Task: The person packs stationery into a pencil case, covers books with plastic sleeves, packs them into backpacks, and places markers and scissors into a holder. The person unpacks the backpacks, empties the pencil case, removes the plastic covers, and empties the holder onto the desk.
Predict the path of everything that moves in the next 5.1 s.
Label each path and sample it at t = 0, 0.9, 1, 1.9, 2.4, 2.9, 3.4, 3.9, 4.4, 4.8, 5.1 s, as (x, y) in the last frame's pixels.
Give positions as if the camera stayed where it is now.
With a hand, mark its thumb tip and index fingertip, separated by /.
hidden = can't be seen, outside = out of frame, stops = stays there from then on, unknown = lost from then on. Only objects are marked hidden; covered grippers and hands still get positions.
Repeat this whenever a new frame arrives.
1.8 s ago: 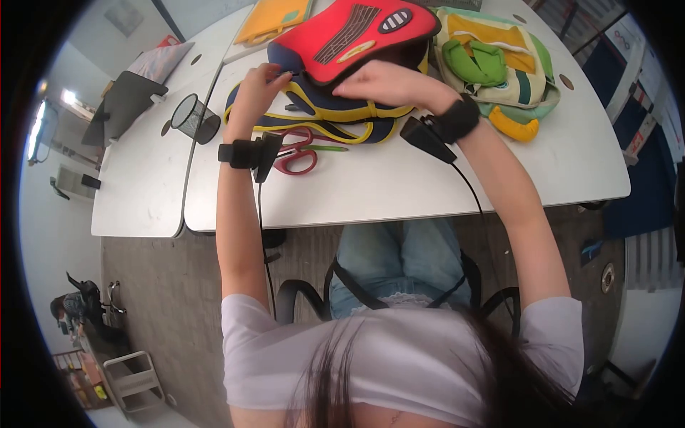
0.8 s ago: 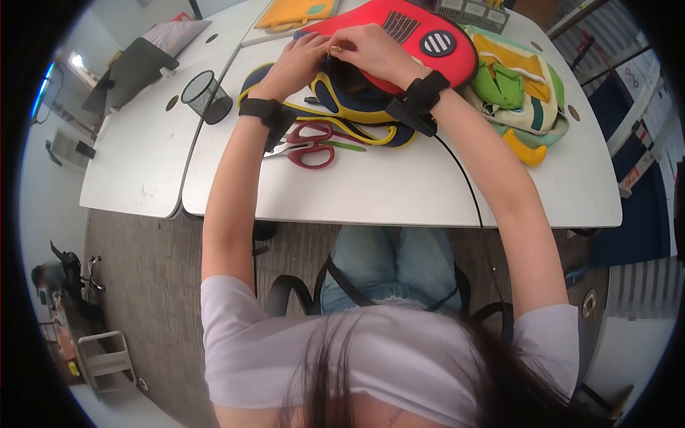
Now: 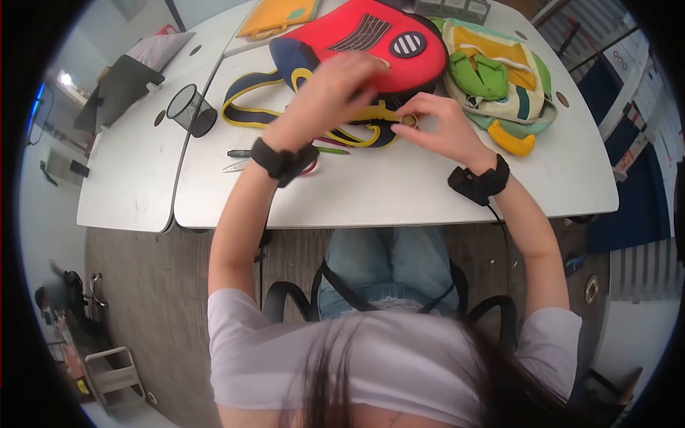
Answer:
green and yellow backpack: (497, 75) (497, 75) (497, 75) (497, 75) (502, 73) (505, 73) (510, 78) (509, 79) (510, 80) (508, 82) (503, 81)
left hand: (362, 87)/(380, 65) (397, 108)/(395, 75) (418, 90)/(416, 56) (407, 90)/(412, 61) (449, 91)/(464, 77) (453, 59)/(446, 56) (450, 84)/(445, 83) (467, 104)/(457, 110) (469, 93)/(473, 91) (459, 96)/(464, 96) (461, 91)/(463, 90)
right hand: (407, 124)/(405, 115) (438, 44)/(441, 41) (440, 45)/(444, 43) (448, 39)/(454, 38) (490, 99)/(493, 88) (512, 104)/(515, 98) (474, 104)/(474, 99) (467, 89)/(473, 109) (465, 105)/(464, 115) (470, 119)/(469, 122) (498, 136)/(498, 139)

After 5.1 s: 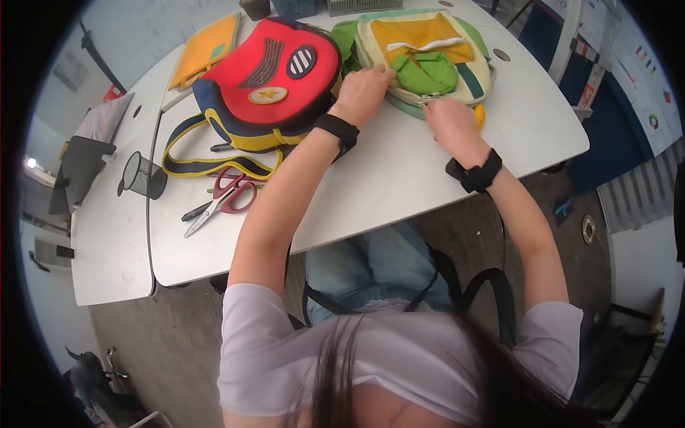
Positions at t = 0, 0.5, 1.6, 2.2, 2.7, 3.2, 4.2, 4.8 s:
green and yellow backpack: (420, 58) (422, 55) (423, 58) (419, 57) (418, 60) (412, 51) (407, 47) (407, 47)
black marker: (222, 148) (222, 148) (222, 148) (222, 148) (222, 148) (222, 148) (222, 148) (230, 135)
left hand: (382, 81)/(384, 80) (418, 97)/(424, 89) (448, 101)/(447, 94) (433, 108)/(442, 99) (379, 127)/(396, 90) (251, 100)/(261, 80) (221, 178)/(216, 153) (212, 218)/(209, 203)
right hand: (433, 115)/(435, 117) (428, 109)/(433, 119) (488, 110)/(490, 120) (493, 70)/(497, 74) (442, 99)/(469, 71) (452, 80)/(453, 55) (269, 128)/(265, 124) (258, 125)/(257, 123)

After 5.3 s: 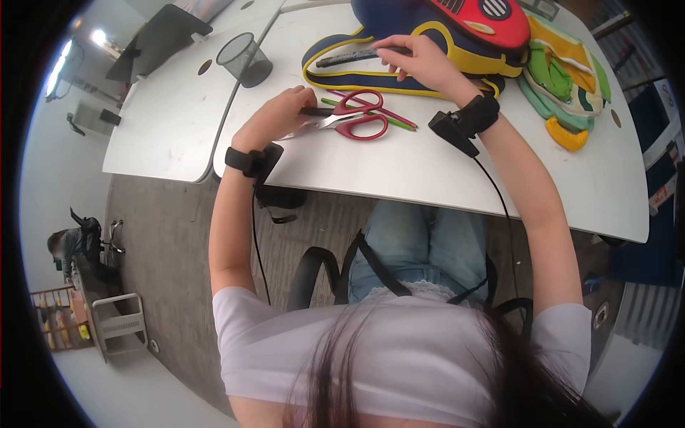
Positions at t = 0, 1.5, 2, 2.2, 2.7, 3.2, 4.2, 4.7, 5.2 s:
red-handled scissors: (340, 119) (340, 119) (340, 119) (340, 119) (340, 119) (340, 119) (337, 134) (353, 121) outside
black marker: (353, 56) (298, 28) (298, 28) (298, 28) (298, 28) (298, 28) hidden hidden hidden
black marker: (312, 111) (248, 34) (286, 24) (287, 24) (292, 27) (292, 27) hidden hidden hidden
red and green pencils: (377, 112) (369, 112) (364, 105) (367, 103) (376, 98) (391, 86) (290, 8) (299, 10) hidden
black mesh pen holder: (245, 60) (245, 60) (292, 47) (292, 47) (291, 44) (291, 44) (291, 44) (292, 48) (283, 45)
left hand: (302, 114)/(309, 107) (260, 29)/(256, 38) (296, 24)/(289, 32) (303, 28)/(292, 34) (306, 29)/(280, 13) (371, 96)/(387, 78) (295, 22)/(293, 19) (299, 23)/(296, 21) (260, 36)/(260, 29)
right hand: (379, 53)/(375, 52) (398, 119)/(400, 99) (403, 116)/(402, 107) (406, 111)/(405, 104) (416, 107)/(414, 101) (407, 88)/(406, 84) (380, 157)/(369, 126) (382, 141)/(367, 119) outside

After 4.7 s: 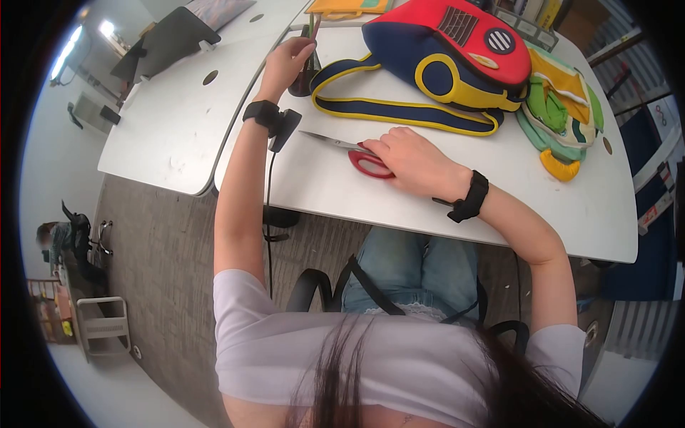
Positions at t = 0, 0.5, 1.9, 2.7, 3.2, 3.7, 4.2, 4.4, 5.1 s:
red and navy car-shaped backpack: (449, 51) (449, 51) (449, 51) (461, 48) (460, 43) (438, 12) stops
green and yellow backpack: (559, 102) (559, 102) (559, 102) (556, 104) (563, 103) (550, 62) (523, 33) (528, 30) (520, 31)
red-handled scissors: (359, 150) (349, 15) (294, 21) stops
black mesh pen holder: (304, 71) (295, 67) (293, 51) (295, 46) stops
left hand: (312, 46)/(308, 43) (273, 55)/(273, 47) (293, 46)/(288, 41) (434, 67)/(440, 21) (438, 45)/(431, 37) (405, 6)/(409, 5) outside outside/(414, 1) (424, 26)/(410, 22)
right hand: (385, 171)/(373, 149) outside/(361, 3) (545, 80)/(539, 71) (576, 134)/(586, 150) (580, 126)/(582, 123) (599, 46)/(587, 44) outside (489, 29)/(529, 16) (527, 61)/(528, 58)

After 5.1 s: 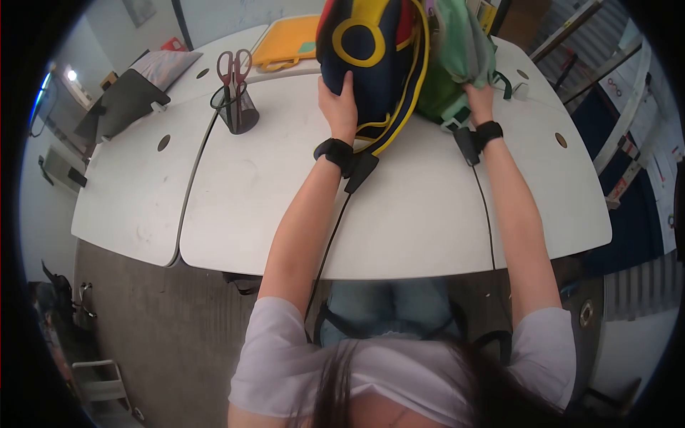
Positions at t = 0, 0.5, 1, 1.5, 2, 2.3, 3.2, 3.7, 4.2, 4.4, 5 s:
red and navy car-shaped backpack: (369, 51) (365, 60) (362, 57) (350, 59) (353, 61) (352, 65) (359, 73) (355, 65) (355, 63) (355, 62) (356, 53)
green and yellow backpack: (455, 51) (446, 72) (443, 87) (436, 82) (437, 84) (437, 89) (438, 88) (438, 87) (438, 87) (438, 87) (438, 75)
left hand: (353, 72)/(341, 70) (356, 85)/(336, 77) (356, 140)/(343, 115) (350, 127)/(338, 108) (350, 137)/(345, 115) (350, 135)/(341, 115) (353, 136)/(338, 118) (353, 135)/(338, 118) stops
right hand: (464, 82)/(465, 77) (449, 100)/(452, 87) (442, 136)/(451, 110) (437, 118)/(439, 101) (462, 132)/(453, 122) (458, 138)/(453, 128) (455, 138)/(449, 132) stops

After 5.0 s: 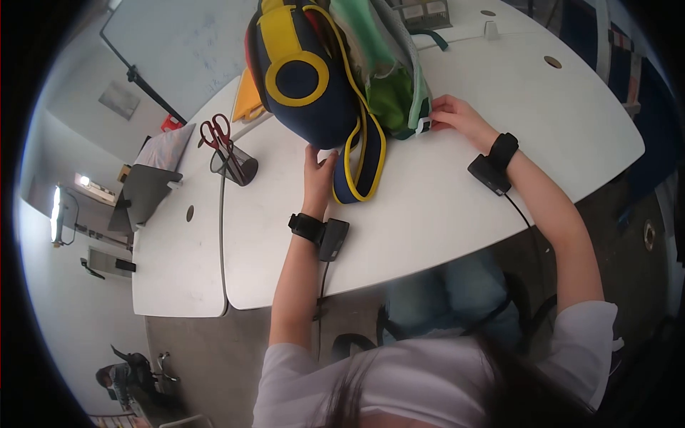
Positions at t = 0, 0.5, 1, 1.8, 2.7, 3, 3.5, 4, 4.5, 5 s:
red and navy car-shaped backpack: (302, 77) (296, 73) (299, 72) (302, 70) (298, 69) (295, 67) (304, 58) (322, 80) (327, 132) (314, 137)
green and yellow backpack: (383, 59) (381, 54) (380, 54) (380, 57) (378, 56) (384, 53) (404, 58) (450, 39) (466, 60) (469, 86)
left hand: (336, 151)/(323, 138) (335, 152)/(324, 139) (334, 153)/(324, 138) (334, 150)/(322, 139) (320, 142)/(275, 122) (352, 73)/(272, 50) (326, 90)/(301, 75) (287, 132)/(277, 122) (264, 175)/(265, 164) (351, 189)/(344, 143)
right hand: (433, 112)/(430, 109) (434, 112)/(430, 108) (432, 114)/(428, 110) (431, 114)/(428, 109) (329, 12)/outside (363, 20)/(379, 30) (413, 27)/(405, 33) (485, 24)/(472, 17) (494, 75)/(478, 77) (422, 101)/(407, 78)

